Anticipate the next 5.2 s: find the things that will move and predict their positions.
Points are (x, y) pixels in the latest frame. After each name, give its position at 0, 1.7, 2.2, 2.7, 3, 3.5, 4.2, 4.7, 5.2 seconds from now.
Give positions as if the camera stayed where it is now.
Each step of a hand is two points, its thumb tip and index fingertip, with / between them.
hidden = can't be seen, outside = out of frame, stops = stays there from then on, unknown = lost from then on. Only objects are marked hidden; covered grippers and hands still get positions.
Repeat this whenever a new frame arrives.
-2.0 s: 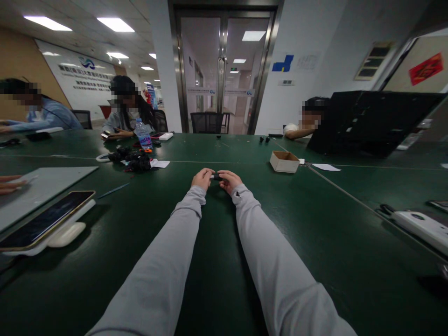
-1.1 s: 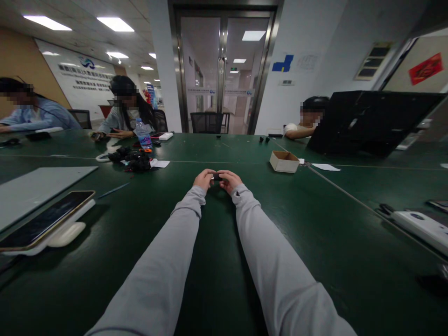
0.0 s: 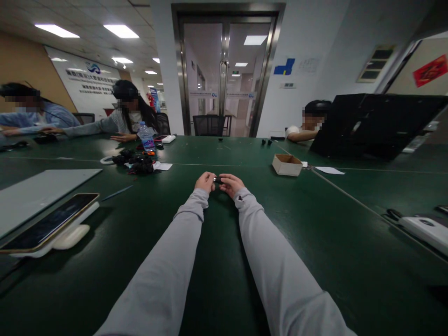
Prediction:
small black clip with metal lever: (217, 180) hidden hidden hidden (20, 285) stops
small black clip with metal lever: hidden hidden hidden (301, 216) (245, 194) (219, 183) (217, 182) stops

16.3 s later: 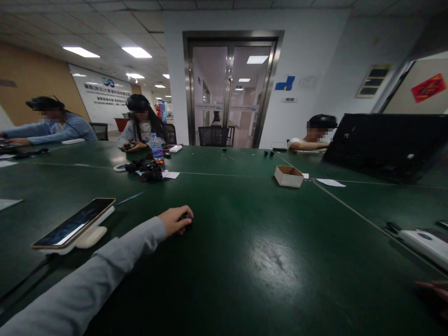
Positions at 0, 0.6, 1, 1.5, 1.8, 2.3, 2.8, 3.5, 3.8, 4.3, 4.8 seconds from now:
small black clip with metal lever: (186, 217) (216, 191) (212, 188) (217, 190) (224, 189) stops
left hand: (192, 219)/(192, 219) (222, 192)/(218, 189) (216, 187)/(213, 187) (219, 182)/(216, 184) (224, 183)/(219, 185) (223, 186)/(222, 187) (220, 185)/(222, 191) (222, 185)/(222, 192) (222, 184)/(222, 193) (223, 188)/(223, 190) (224, 192)/(224, 186)

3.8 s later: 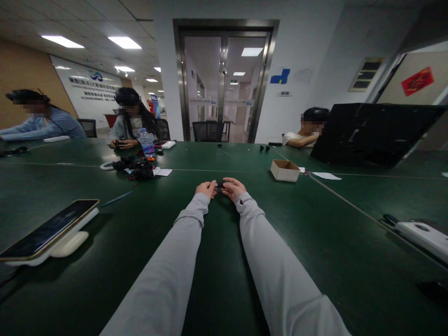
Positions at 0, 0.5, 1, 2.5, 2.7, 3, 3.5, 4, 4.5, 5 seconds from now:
left hand: (216, 181)/(217, 189) (217, 184)/(217, 187) (218, 188)/(218, 183) (215, 181)/(215, 182) (216, 182)/(213, 179) (216, 184)/(215, 180) stops

